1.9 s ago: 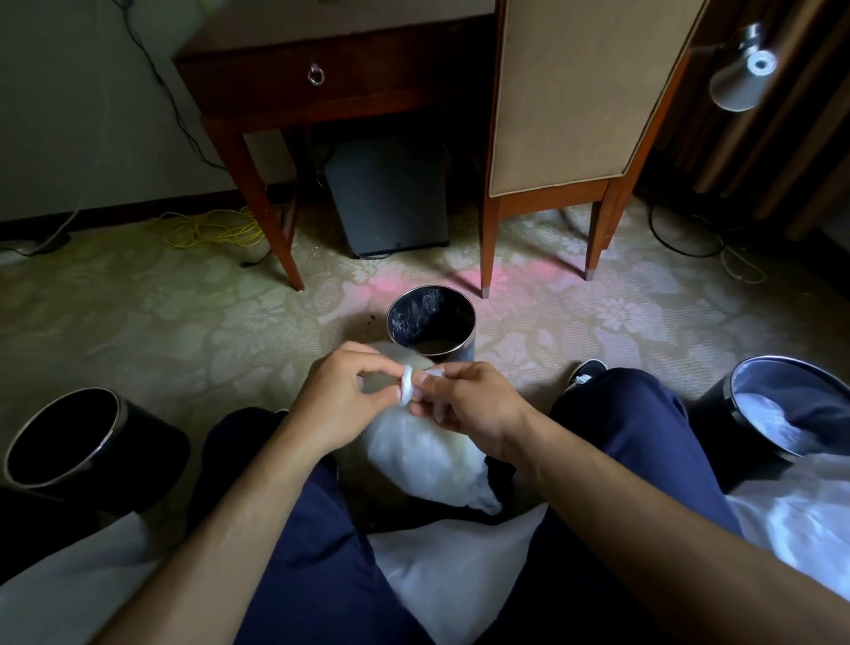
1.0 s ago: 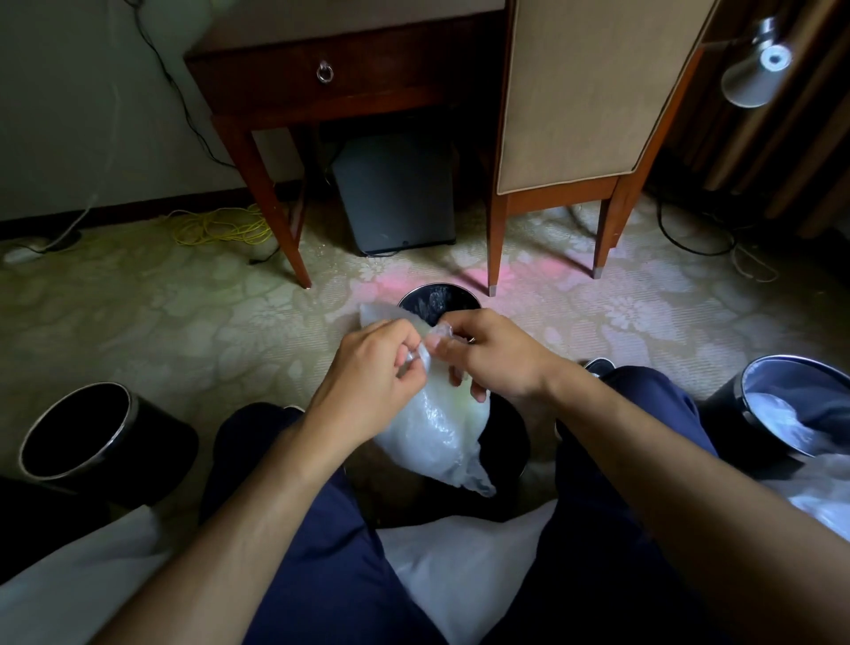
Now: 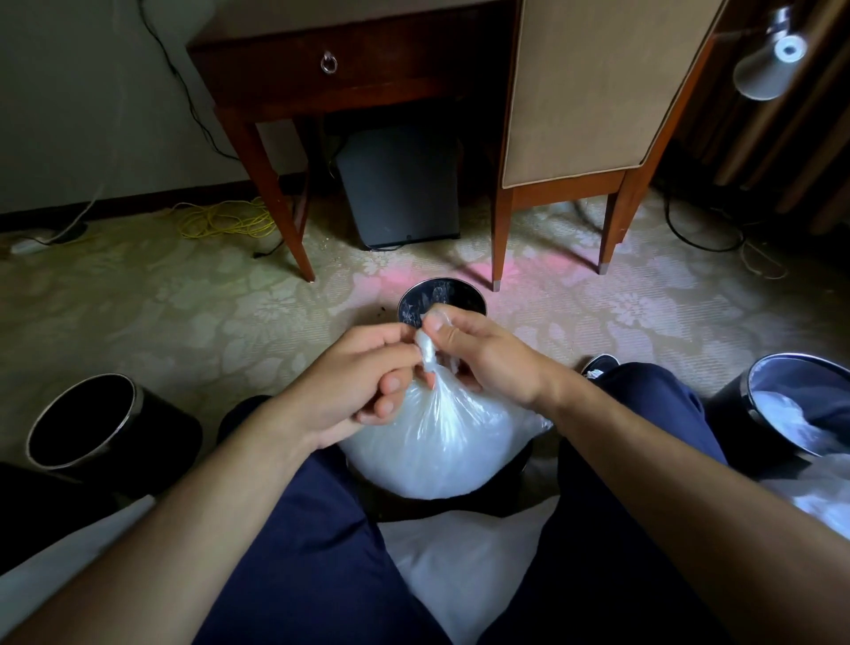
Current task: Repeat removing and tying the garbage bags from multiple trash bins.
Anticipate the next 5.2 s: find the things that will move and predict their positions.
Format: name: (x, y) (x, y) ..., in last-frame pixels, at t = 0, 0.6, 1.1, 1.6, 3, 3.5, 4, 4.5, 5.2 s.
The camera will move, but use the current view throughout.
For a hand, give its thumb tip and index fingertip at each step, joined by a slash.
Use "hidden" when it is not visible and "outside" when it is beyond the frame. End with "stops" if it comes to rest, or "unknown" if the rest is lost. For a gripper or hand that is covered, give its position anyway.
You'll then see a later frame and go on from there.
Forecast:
filled white garbage bag: (438, 439) (452, 425) (453, 426) (453, 437) (442, 408) (464, 438) (489, 477) (489, 440) (496, 246)
left hand: (417, 354)/(431, 370) (421, 355)/(416, 373) (423, 353)/(424, 373) (426, 349)/(426, 363) (429, 369)/(435, 390) (437, 394)/(429, 405) (471, 388)/(477, 390) (421, 386)/(428, 381) (336, 308)/(327, 337)
right hand: (422, 319)/(428, 355) (413, 332)/(432, 356) (426, 334)/(452, 350) (434, 333)/(458, 356) (434, 349)/(456, 370) (448, 383)/(467, 387) (491, 378)/(484, 375) (477, 386)/(481, 379) (520, 241)/(535, 236)

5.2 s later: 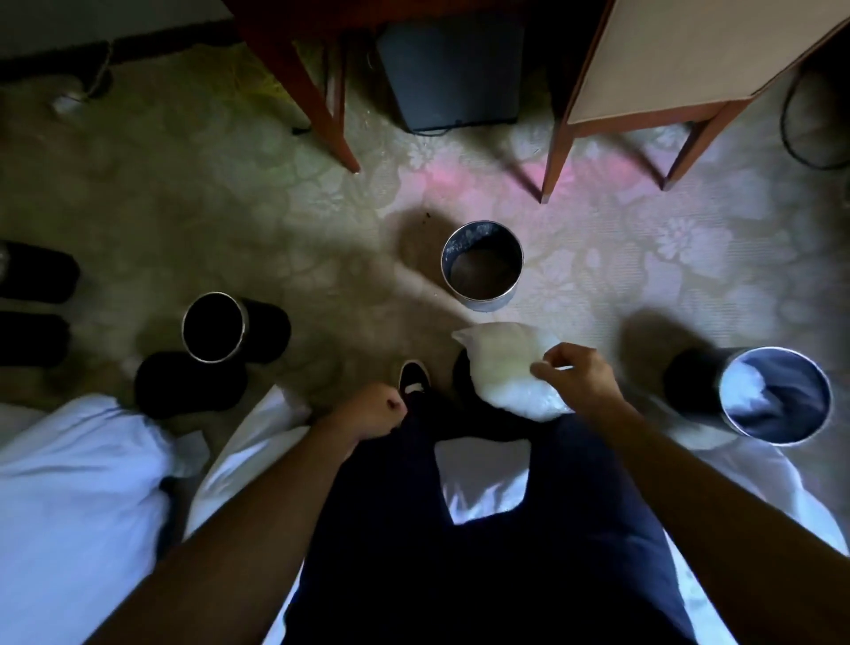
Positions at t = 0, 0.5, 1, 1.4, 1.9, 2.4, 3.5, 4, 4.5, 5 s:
filled white garbage bag: (513, 368) (494, 352) (307, 315) (267, 303) (156, 130) outside outside outside outside outside
left hand: (400, 408)/(396, 425) (341, 410)/(346, 415) (252, 421)/(256, 426) (169, 316)/(171, 328) (81, 198)/(90, 202) (26, 248)/(25, 252) outside outside outside outside
right hand: (531, 367)/(542, 369) (492, 344)/(504, 342) (344, 298)/(352, 292) (308, 294)/(315, 294) (182, 144)/(203, 154) (7, 49)/(11, 42) outside outside outside outside

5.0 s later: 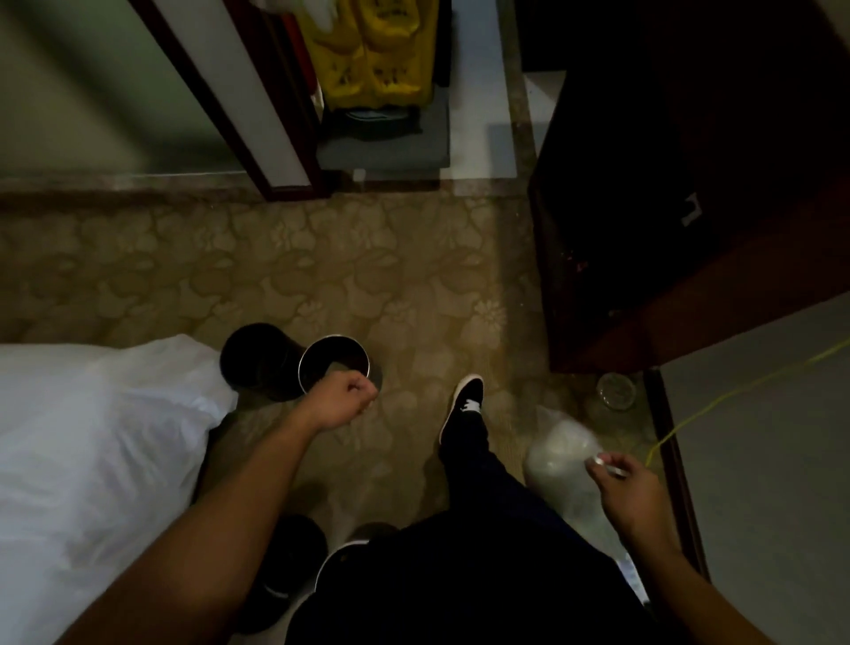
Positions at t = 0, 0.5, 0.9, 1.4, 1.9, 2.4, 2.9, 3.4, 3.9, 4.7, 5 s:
filled white garbage bag: (564, 464) (454, 199) (441, 126) outside outside outside outside hidden hidden hidden hidden
left hand: (370, 393)/(373, 399) (314, 311)/(317, 320) (323, 207)/(324, 208) (343, 56)/(345, 58) (326, 40)/(329, 37) (332, 40)/(337, 49) (334, 68)/(339, 67) (435, 217)/(438, 215) (499, 343)/(502, 339) outside outside
right hand: (587, 463)/(592, 466) (480, 206)/(485, 205) (470, 122)/(473, 116) outside outside outside outside (339, 106)/(337, 110) (360, 278)/(362, 276) outside outside

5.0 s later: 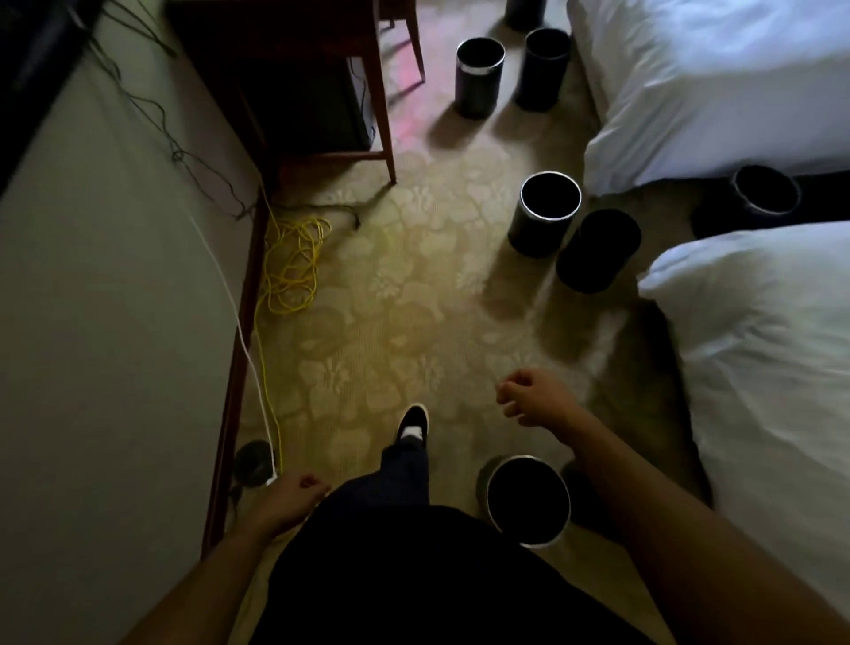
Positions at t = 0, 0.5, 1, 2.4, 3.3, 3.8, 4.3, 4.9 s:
left hand: (322, 491)/(323, 502) (395, 215)/(396, 221) (406, 131)/(406, 137) outside outside outside outside outside
right hand: (502, 384)/(501, 391) (544, 327)/(545, 337) (540, 120)/(538, 124) outside outside outside outside outside

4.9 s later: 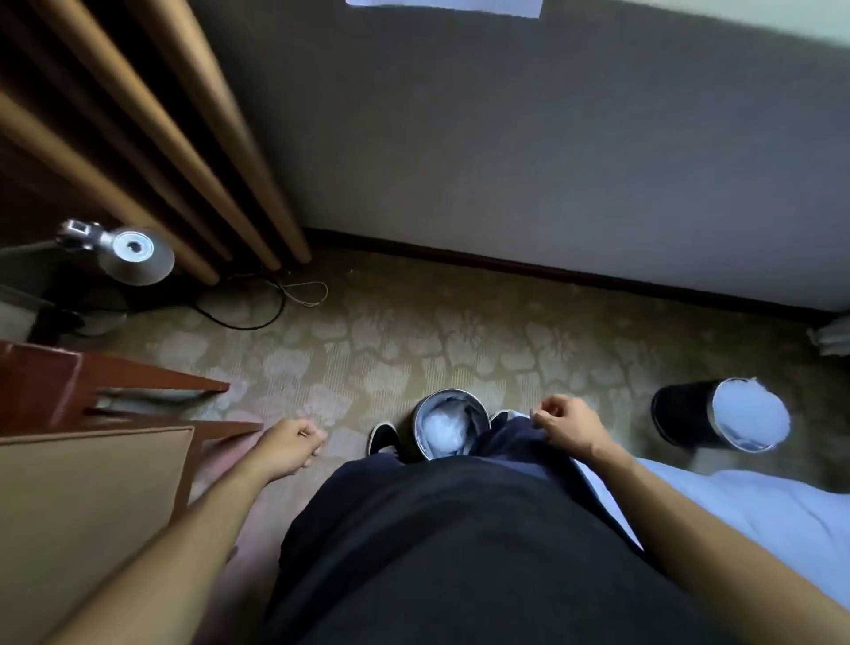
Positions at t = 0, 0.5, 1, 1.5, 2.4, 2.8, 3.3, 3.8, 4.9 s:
black bin outer shell with chrome rim: (448, 426) (448, 426) (448, 426) (448, 426) (450, 427) (450, 428) (455, 430) (482, 444) (398, 380)
left hand: (320, 435)/(319, 448) (407, 500)/(417, 502) (460, 493)/(468, 494) (475, 516)/(479, 515) (427, 448)/(417, 444) (425, 448)/(409, 432) (426, 452)/(409, 432) (433, 467)/(416, 443) (362, 398)/(349, 383)
right hand: (535, 419)/(536, 424) (544, 360)/(545, 367) (528, 392)/(526, 396) (531, 434)/(531, 432) (471, 397)/(467, 388) (472, 405)/(458, 394) (472, 402)/(455, 396) (496, 396)/(473, 396) (412, 359)/(401, 339)

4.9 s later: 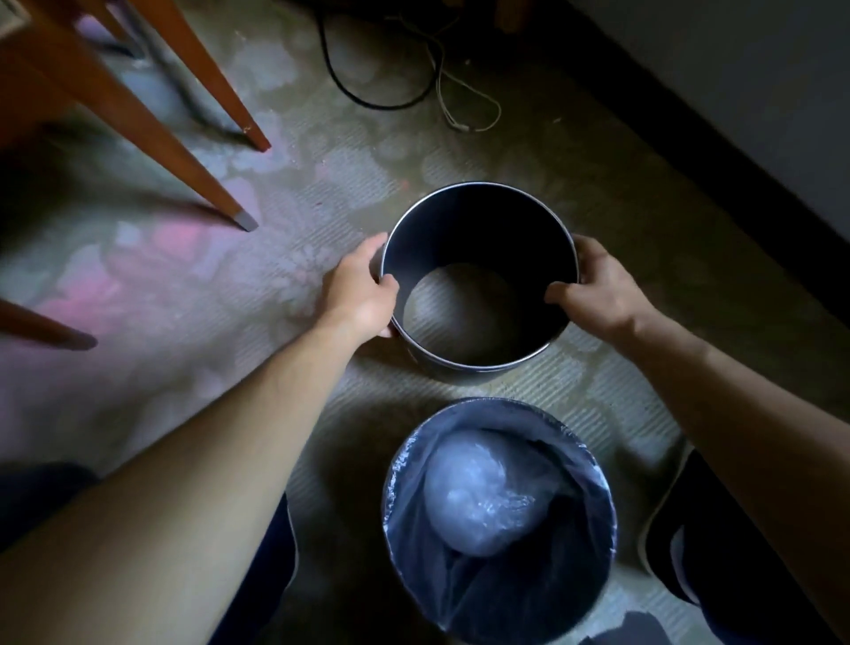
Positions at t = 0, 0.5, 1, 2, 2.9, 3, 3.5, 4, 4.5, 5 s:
black bin outer shell with chrome rim: (478, 279) (515, 351) (515, 351) (515, 351) (515, 351) (515, 351) (515, 351) (515, 351) hidden hidden
translucent garbage bag with trash: (491, 505) (490, 505) (498, 561) hidden hidden hidden hidden hidden hidden hidden
left hand: (384, 281)/(387, 233) (414, 414)/(411, 431) (395, 552)/(378, 530) unknown
right hand: (545, 295)/(558, 241) (560, 410)/(552, 437) (608, 536)/(630, 526) unknown

